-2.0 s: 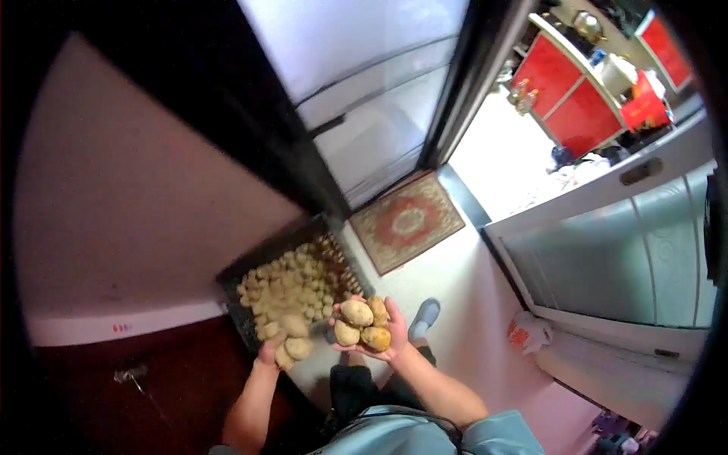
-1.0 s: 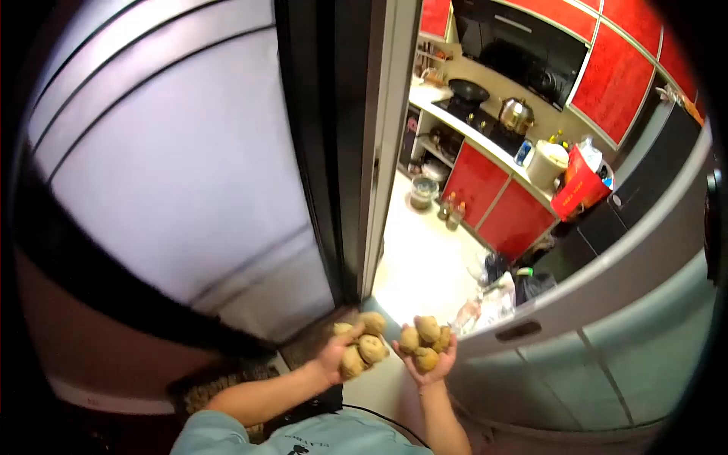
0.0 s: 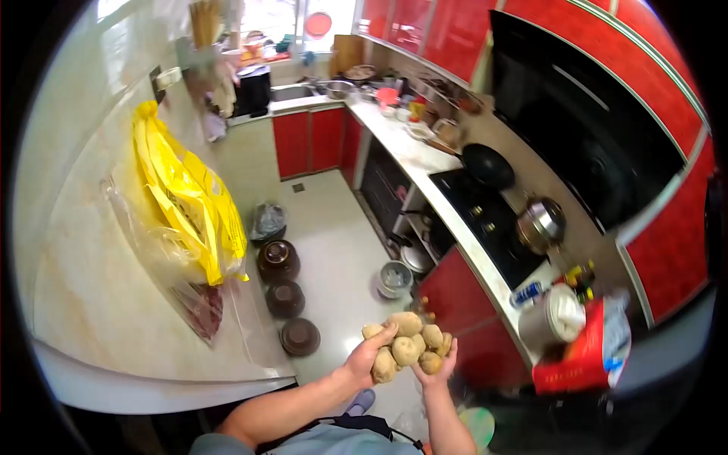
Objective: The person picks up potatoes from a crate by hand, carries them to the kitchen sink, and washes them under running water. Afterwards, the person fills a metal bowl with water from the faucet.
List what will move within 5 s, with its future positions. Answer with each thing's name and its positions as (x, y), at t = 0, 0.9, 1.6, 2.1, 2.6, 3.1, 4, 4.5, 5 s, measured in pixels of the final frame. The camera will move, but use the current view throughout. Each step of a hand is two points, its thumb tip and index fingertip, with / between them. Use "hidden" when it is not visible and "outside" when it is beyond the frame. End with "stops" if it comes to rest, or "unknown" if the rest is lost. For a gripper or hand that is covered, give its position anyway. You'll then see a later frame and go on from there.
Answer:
bunch of small potatoes: (433, 347) (402, 168) (350, 86) (316, 62) (304, 67) (305, 88) (290, 75) stops
bunch of small potatoes: (394, 344) (341, 135) (316, 98) (306, 79) (290, 79) (290, 91) (288, 108) hidden hidden
left hand: (391, 323)/(409, 324) (332, 126)/(341, 128) (311, 93)/(319, 95) (301, 76)/(307, 76) (286, 76)/(290, 78) (288, 88)/(291, 91) (288, 105)/(287, 109) (296, 101)/(298, 100) (294, 89)/(297, 91)
right hand: (460, 339)/(435, 325) (439, 197)/(419, 192) (366, 108)/(352, 106) (329, 78)/(318, 78) (306, 74)/(300, 77) (303, 93)/(302, 101) (317, 79)/(318, 78) (300, 93)/(297, 93) (290, 94)/(294, 92)

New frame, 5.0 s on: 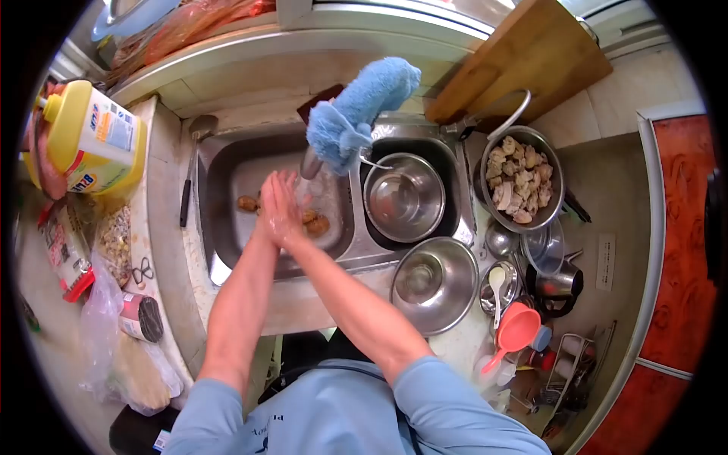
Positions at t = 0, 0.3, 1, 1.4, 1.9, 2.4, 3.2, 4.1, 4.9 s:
bunch of small potatoes: (309, 220) (309, 220) (269, 217) (280, 214) (286, 204) (292, 213) (292, 208) (289, 211) (296, 215)
left hand: (279, 184)/(295, 179) (290, 179)/(306, 177) (306, 200)/(302, 190) (319, 234)/(324, 210) (284, 192)/(294, 190) (289, 190)/(299, 189) (281, 192)/(295, 195) (296, 200)/(302, 198) (305, 184)/(307, 189)
right hand: (268, 194)/(282, 179) (280, 192)/(293, 175) (327, 185)/(323, 191) (352, 187)/(353, 188) (302, 185)/(290, 190) (296, 188)/(295, 196) (302, 200)/(301, 206) (297, 195)/(301, 190) (306, 194)/(304, 204)

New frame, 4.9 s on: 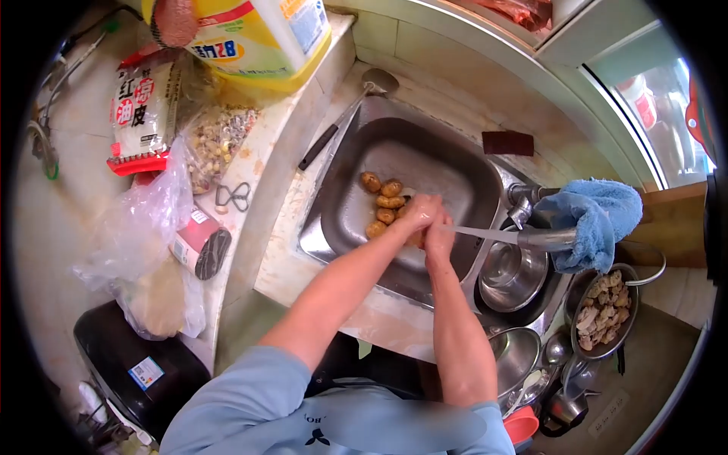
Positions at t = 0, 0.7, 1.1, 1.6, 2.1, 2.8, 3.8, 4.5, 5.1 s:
bunch of small potatoes: (412, 223) (410, 216) (417, 219) (413, 218) (432, 212) (419, 214) (419, 215) (405, 234) (417, 237)
left hand: (439, 201)/(434, 204) (436, 202)/(439, 206) (421, 201)/(419, 197) (385, 238)/(379, 227) (449, 215)/(444, 202) (445, 218)/(446, 208) (435, 219)/(434, 208) (399, 209)/(405, 196) (430, 198)/(429, 201)
right hand: (438, 213)/(429, 219) (436, 210)/(427, 212) (435, 207)/(427, 208) (431, 212)/(425, 217) (447, 205)/(433, 201) (444, 205)/(434, 204) (443, 209)/(438, 211) (406, 238)/(409, 218) (434, 202)/(422, 206)

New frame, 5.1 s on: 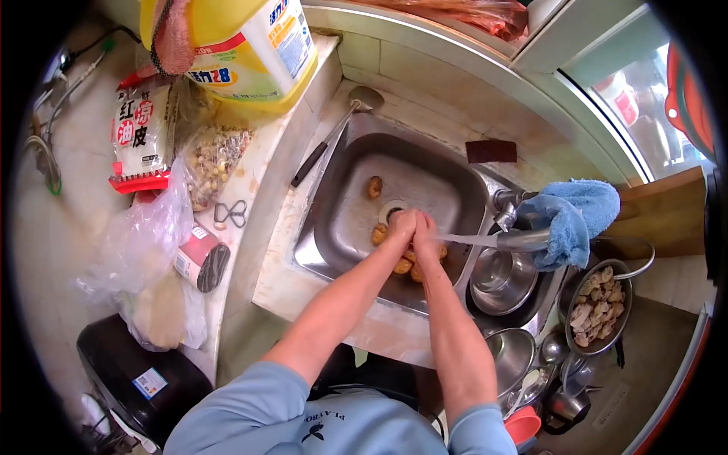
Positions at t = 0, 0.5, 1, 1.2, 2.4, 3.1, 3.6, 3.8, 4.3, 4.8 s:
bunch of small potatoes: (407, 247) (410, 242) (419, 234) (412, 248) (409, 254) (406, 250) (415, 262) (408, 257) (415, 271) (415, 271)
left hand: (418, 209)/(418, 212) (421, 210)/(420, 210) (416, 207)/(420, 200) (429, 216)/(421, 212) (419, 235)/(412, 226) (393, 202)/(393, 195) (426, 223)/(423, 224) (422, 213)/(418, 221) (412, 229)/(418, 222) (414, 211)/(428, 215)
right hand: (422, 212)/(411, 216) (426, 211)/(424, 226) (436, 218)/(426, 220) (430, 214)/(415, 218) (419, 248)/(430, 247) (420, 250)/(423, 246) (422, 222)/(415, 231) (423, 216)/(423, 223) (426, 237)/(437, 240) (437, 211)/(426, 204)

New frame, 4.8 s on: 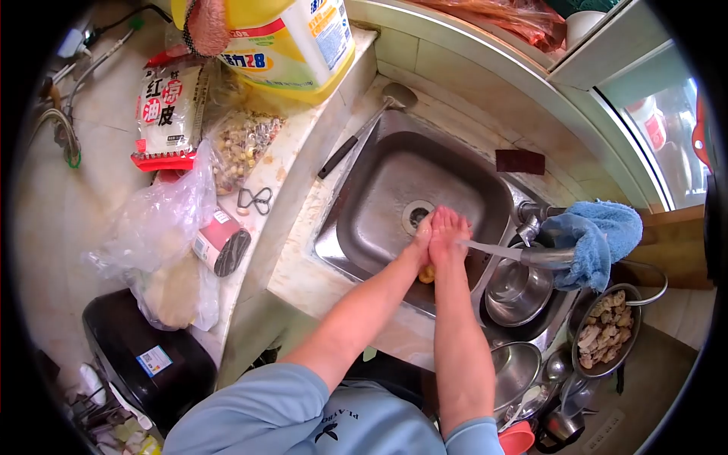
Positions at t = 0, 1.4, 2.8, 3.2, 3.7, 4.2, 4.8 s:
empty stainless steel bowl: (511, 373) (511, 373) (452, 259) (445, 232) (454, 225) (443, 234) (424, 275)
left hand: (438, 214)/(452, 219) (459, 218)/(469, 227) (421, 214)/(421, 210) (461, 251)/(461, 248) (467, 257)/(474, 252) (476, 255)/(480, 234) (458, 291)/(509, 262)
right hand: (461, 216)/(450, 208) (455, 213)/(452, 212) (467, 276)/(467, 264) (474, 266)/(475, 247) (485, 260)/(492, 236) (475, 266)/(480, 241) (466, 290)/(466, 276)

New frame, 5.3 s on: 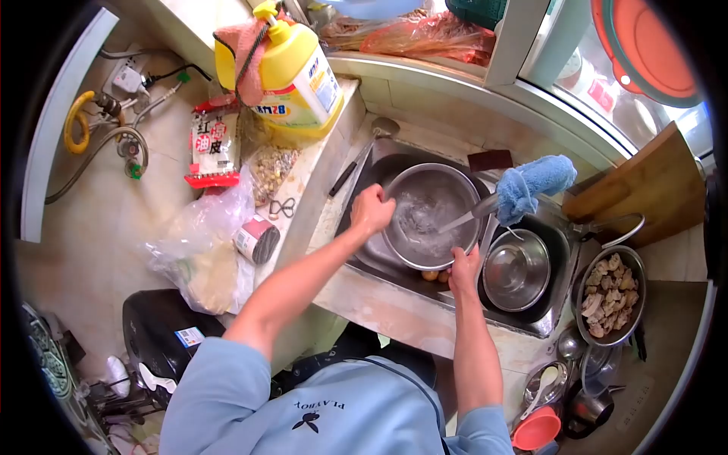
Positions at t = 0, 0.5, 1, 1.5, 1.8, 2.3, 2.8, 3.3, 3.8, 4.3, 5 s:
empty stainless steel bowl: (431, 216) (402, 173) (414, 213) (439, 231) (452, 229) (440, 228) (443, 226) (424, 250) (397, 219) (364, 259) (386, 266)
left hand: (394, 200)/(381, 203) (384, 212)/(380, 220) (382, 199)/(364, 209) (450, 198)/(454, 214) (456, 211)/(453, 214) (448, 257)/(460, 253) (467, 246)/(472, 243) (392, 178)/(396, 169) (387, 149)/(386, 148) (431, 211)/(429, 203) (539, 247)/(529, 244)
right hand: (452, 247)/(456, 237) (428, 215)/(424, 219) (454, 216)/(463, 214) (472, 250)/(476, 251) (479, 258)/(480, 259) (477, 249)/(478, 251) (475, 250)/(473, 244) (461, 263)/(464, 263) (416, 262)/(420, 266) (391, 285)/(396, 287) (410, 302)/(413, 302)

